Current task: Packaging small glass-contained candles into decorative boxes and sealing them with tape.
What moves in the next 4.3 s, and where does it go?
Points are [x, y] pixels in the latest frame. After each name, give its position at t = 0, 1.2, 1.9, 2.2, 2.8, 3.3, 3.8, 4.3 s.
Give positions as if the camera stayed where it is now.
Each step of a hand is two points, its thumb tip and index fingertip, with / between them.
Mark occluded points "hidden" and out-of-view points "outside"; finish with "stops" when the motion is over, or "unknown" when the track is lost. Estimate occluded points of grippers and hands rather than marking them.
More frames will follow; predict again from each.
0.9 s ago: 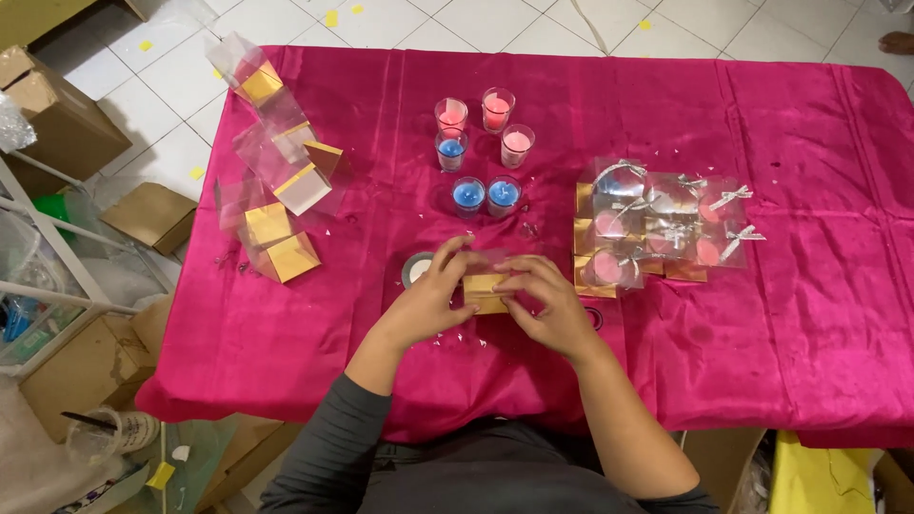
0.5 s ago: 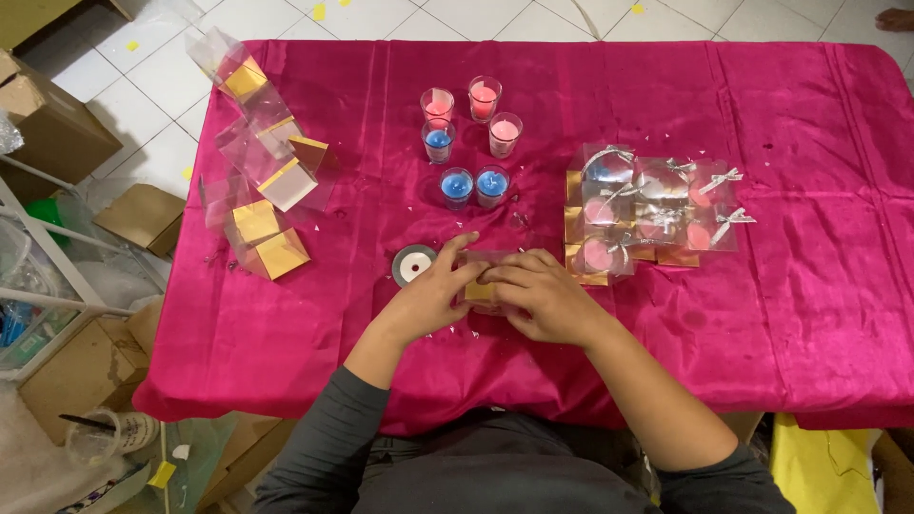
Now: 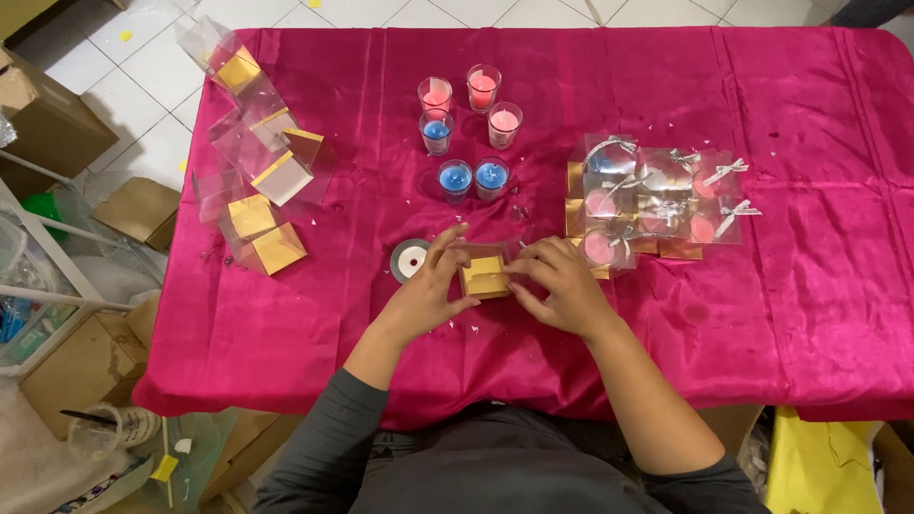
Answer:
blue candle in labeled glass: [490, 180] [490, 180] [493, 172] [487, 185] [471, 213] [466, 219] [470, 221] [486, 216]
left hand: [478, 304]/[468, 267] [438, 236]/[432, 202] [466, 209]/[454, 154] [488, 225]/[462, 156] [482, 247]/[466, 178] [477, 252]/[467, 191] [473, 250]/[464, 198] [480, 292]/[443, 240]
right hand: [514, 284]/[511, 273] [511, 230]/[517, 201] [481, 195]/[508, 146] [488, 214]/[500, 166] [485, 230]/[491, 182] [486, 217]/[484, 191] [480, 224]/[481, 192] [505, 231]/[506, 191]

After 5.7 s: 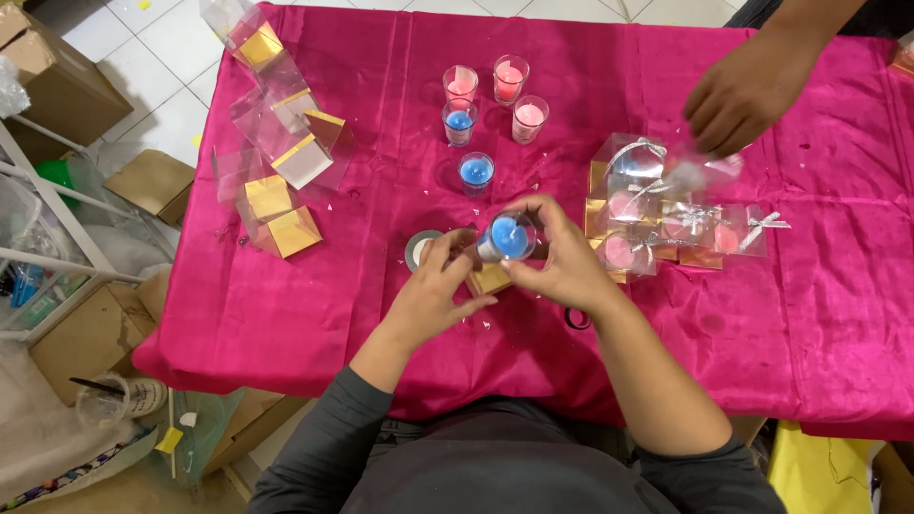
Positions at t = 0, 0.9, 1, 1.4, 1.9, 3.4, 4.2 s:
clear plastic box with gold base: [488, 274] [473, 259] [473, 260] [484, 270] [483, 279] [485, 285] [493, 258]
blue candle in labeled glass: [507, 238] [506, 190] [505, 195] [500, 211] [497, 222] [492, 239] [518, 204]
left hand: [498, 302]/[477, 266] [443, 242]/[452, 206] [450, 246]/[450, 207] [475, 276]/[463, 227] [490, 275]/[466, 245] [480, 289]/[454, 299] [489, 282]/[483, 276]
right hand: [502, 265]/[511, 206] [506, 178]/[501, 159] [506, 185]/[501, 165] [502, 230]/[484, 183] [499, 247]/[481, 202] [502, 235]/[489, 201] [534, 196]/[529, 177]

